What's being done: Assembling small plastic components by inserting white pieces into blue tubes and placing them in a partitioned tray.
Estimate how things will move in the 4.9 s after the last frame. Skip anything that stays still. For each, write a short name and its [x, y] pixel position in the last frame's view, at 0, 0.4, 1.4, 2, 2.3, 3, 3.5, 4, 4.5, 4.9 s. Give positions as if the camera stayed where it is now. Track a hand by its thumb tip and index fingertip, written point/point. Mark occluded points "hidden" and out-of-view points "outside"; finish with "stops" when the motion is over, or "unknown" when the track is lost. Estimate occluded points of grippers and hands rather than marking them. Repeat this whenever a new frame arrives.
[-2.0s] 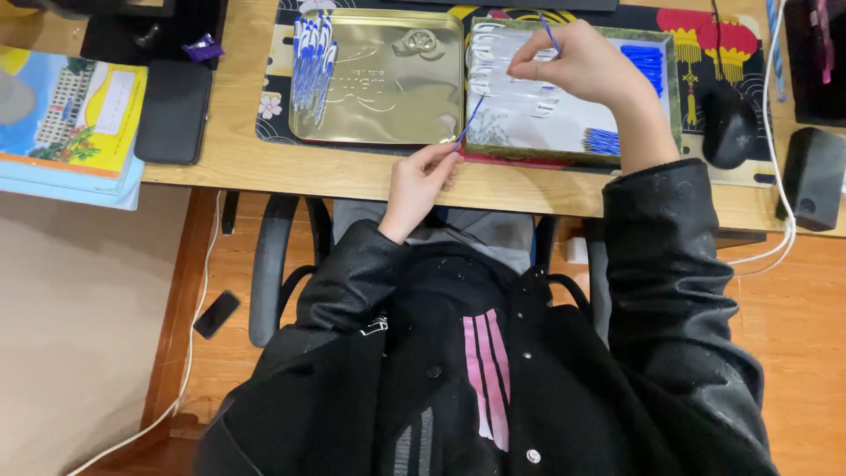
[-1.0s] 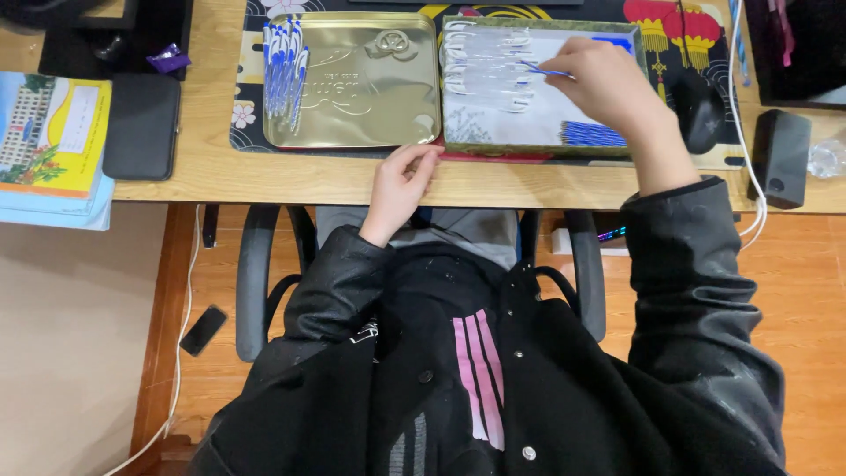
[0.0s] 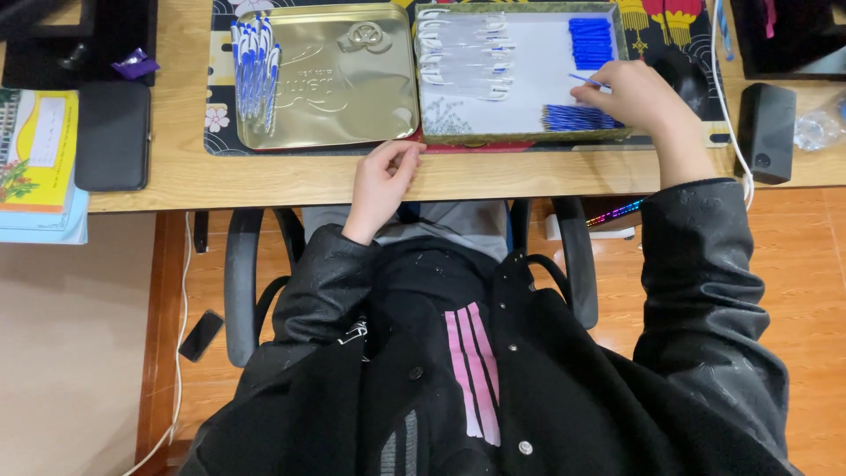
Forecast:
thin blue ink refill: [590, 82] [603, 57] [582, 92] [572, 111] [542, 161] [508, 169] [482, 201] [478, 203] [483, 178] [502, 173]
clear pen barrel with white clip: hidden hidden [275, 80] [280, 83] [448, 160] [445, 182] [439, 184] [431, 179] [443, 192] [440, 186]
short blue pen plunger: hidden hidden [285, 52] [287, 55] [484, 147] [463, 164] [423, 151] [401, 150] [428, 168] [434, 165]
left hand: [415, 151]/[425, 149] [414, 151]/[424, 150] [291, 117]/[288, 109] [279, 120]/[274, 99] [407, 186]/[430, 156] [446, 191]/[448, 175] [431, 175]/[437, 160] [421, 169]/[425, 156] [445, 191]/[437, 167] [447, 194]/[437, 172]
right hand: [572, 91]/[587, 95] [595, 63]/[630, 93] [575, 102]/[563, 108] [552, 113]/[542, 117] [506, 149]/[492, 127] [497, 162]/[467, 151] [448, 190]/[438, 184] [447, 187]/[433, 182] [456, 181]/[450, 177] [491, 163]/[463, 159]

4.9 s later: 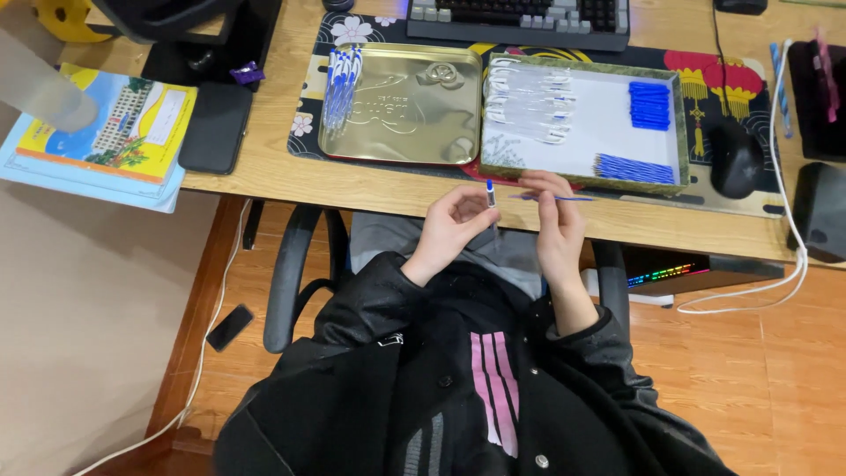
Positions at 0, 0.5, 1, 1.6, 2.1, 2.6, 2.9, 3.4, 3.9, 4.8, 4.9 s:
thin blue ink refill: [555, 198] [539, 209] [559, 202] [574, 201] [582, 199] [548, 208] [547, 213] [630, 138] [674, 79] [493, 232] [497, 227]
clear pen barrel with white clip: [492, 206] [499, 212] [505, 219] [509, 223] [498, 211] [479, 214] [464, 205] [450, 187] [440, 167] [449, 204] [450, 206]
short blue pen plunger: [489, 186] [511, 200] [519, 206] [531, 204] [535, 205] [512, 209] [509, 206] [604, 131] [654, 96] hidden hidden
left hand: [498, 214]/[491, 193] [509, 221]/[501, 200] [510, 230]/[505, 214] [510, 234]/[517, 220] [499, 220]/[507, 208] [500, 219]/[504, 217] [490, 208]/[492, 207] [463, 184]/[477, 189] [448, 166]/[464, 184] [418, 175]/[430, 196] [419, 175]/[433, 188]
right hand: [546, 188]/[520, 181] [511, 203]/[508, 192] [527, 197]/[522, 190] [541, 195]/[529, 190] [549, 194]/[540, 187] [522, 204]/[515, 196] [517, 209]/[514, 197] [603, 138]/[603, 131] [660, 103]/[664, 95] [472, 225]/[465, 203] [473, 226]/[465, 214]

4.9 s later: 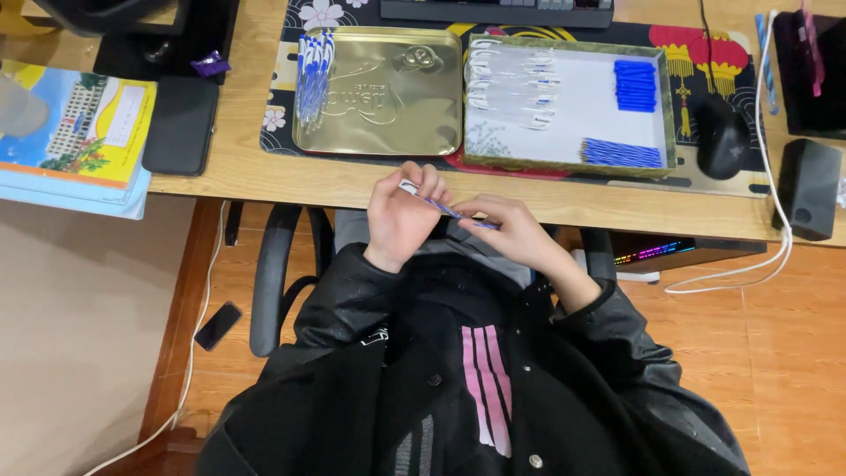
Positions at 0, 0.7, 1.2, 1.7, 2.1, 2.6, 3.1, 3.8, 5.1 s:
thin blue ink refill: [484, 223] [548, 183] [538, 183] [577, 163] [557, 158] [536, 131] [515, 144] [620, 129] hidden
clear pen barrel with white clip: [435, 204] [513, 179] [517, 153] [517, 141] [518, 132] [518, 123] hidden hidden hidden
thin blue ink refill: hidden hidden [488, 200] [490, 187] [487, 180] [437, 137] [456, 152] [617, 136] hidden
left hand: [400, 174]/[415, 186] [491, 233]/[492, 232] [485, 217]/[491, 211] [479, 210]/[485, 204] [474, 203]/[479, 198] [430, 166]/[437, 162] [455, 167]/[464, 165] [436, 163]/[446, 157] [436, 161]/[448, 162]
right hand: [459, 224]/[451, 211] [510, 186]/[503, 183] [502, 170]/[499, 168] [545, 142]/[530, 134] [516, 146]/[516, 149] [532, 146]/[542, 150] [491, 142]/[483, 132] [634, 135]/[634, 128] unknown

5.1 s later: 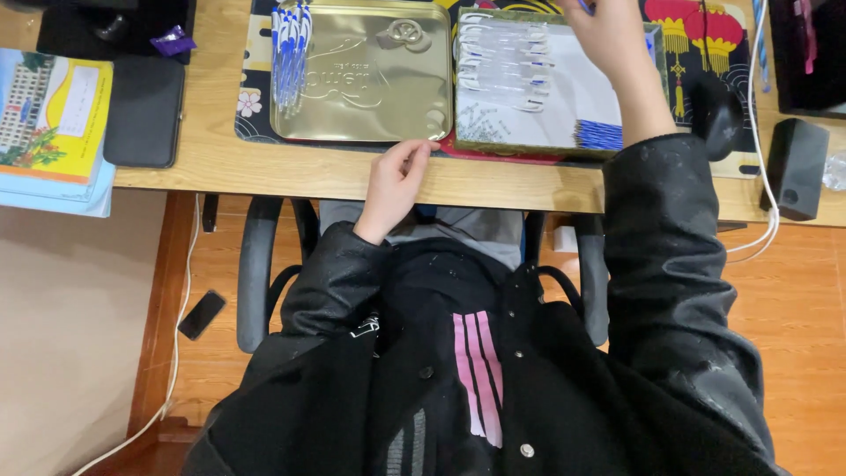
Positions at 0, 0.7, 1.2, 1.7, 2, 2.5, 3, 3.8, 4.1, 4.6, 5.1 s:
thin blue ink refill: hidden [584, 20] [573, 15] [572, 21] [575, 27] [577, 28] [573, 14] [631, 67] [625, 107] [619, 140] [576, 165]
clear pen barrel with white clip: hidden hidden hidden hidden hidden hidden hidden [306, 49] [306, 50] [409, 76] [501, 197]
short blue pen plunger: hidden hidden hidden hidden hidden hidden hidden hidden hidden [449, 25] [527, 176]
left hand: [425, 150]/[438, 150] [429, 153]/[440, 151] [429, 152]/[440, 151] [429, 154]/[440, 152] [429, 153]/[440, 152] [429, 153]/[440, 153] [429, 154]/[440, 153] [303, 86]/[305, 82] [295, 87]/[295, 78] [374, 120]/[375, 114] [477, 198]/[491, 195]

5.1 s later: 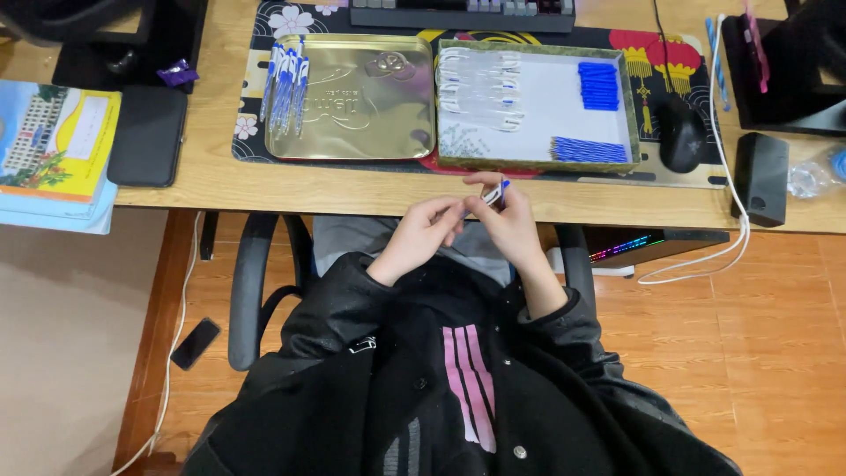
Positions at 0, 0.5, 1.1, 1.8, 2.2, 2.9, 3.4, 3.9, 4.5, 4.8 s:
thin blue ink refill: [547, 172] [510, 195] [493, 207] [492, 216] [496, 207] [516, 202] [622, 114] [643, 79] [662, 47] [618, 59]
clear pen barrel with white clip: [481, 205] [457, 204] [446, 201] [447, 200] [454, 211] [461, 215] [460, 213] [444, 207] stops
short blue pen plunger: [505, 185] [473, 177] [432, 164] [429, 168] [441, 181] [478, 200] [573, 117] [579, 108] [600, 72] [599, 75]
left hand: [459, 206]/[472, 204] [451, 198]/[461, 194] [447, 193]/[446, 175] [446, 196]/[440, 183] [455, 208]/[450, 186] [470, 222]/[461, 206] [463, 220]/[468, 206] [445, 197]/[450, 185] stops
right hand: [471, 198]/[469, 179] [504, 186]/[477, 188] [470, 198]/[459, 191] [461, 200]/[454, 194] [462, 199]/[456, 199] [476, 200]/[475, 191] [580, 109]/[573, 108] [588, 108]/[587, 104] [605, 75]/[611, 67] [607, 78]/[610, 71]

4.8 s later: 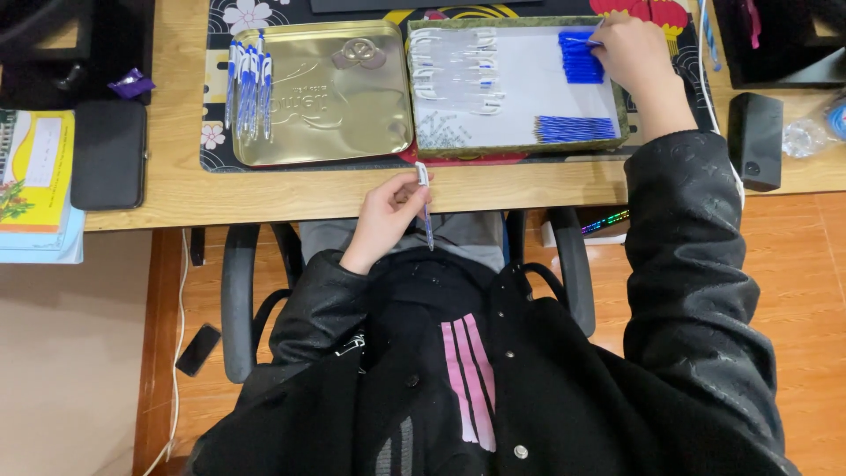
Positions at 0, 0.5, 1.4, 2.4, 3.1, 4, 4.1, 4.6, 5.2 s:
thin blue ink refill: [599, 25] [562, 57] [463, 141] [500, 83] [482, 116] [567, 87] [575, 97] [575, 93] [496, 63]
clear pen barrel with white clip: [426, 204] [423, 206] [420, 115] [445, 82] [454, 123] hidden hidden hidden hidden
thin blue ink refill: hidden hidden [421, 168] [388, 151] [362, 132] [559, 99] [565, 105] [570, 114] hidden
left hand: [426, 192]/[432, 179] [419, 187]/[415, 161] [416, 187]/[419, 174] [377, 170]/[381, 159] [357, 160]/[358, 152] [378, 150]/[386, 140] stops
right hand: [588, 47]/[591, 38] [577, 50]/[571, 44] [417, 139]/[413, 135] [442, 108]/[439, 95] [462, 139]/[463, 127] [558, 108]/[573, 103] [573, 113]/[590, 110] [569, 109]/[574, 94] [477, 63]/[477, 58]

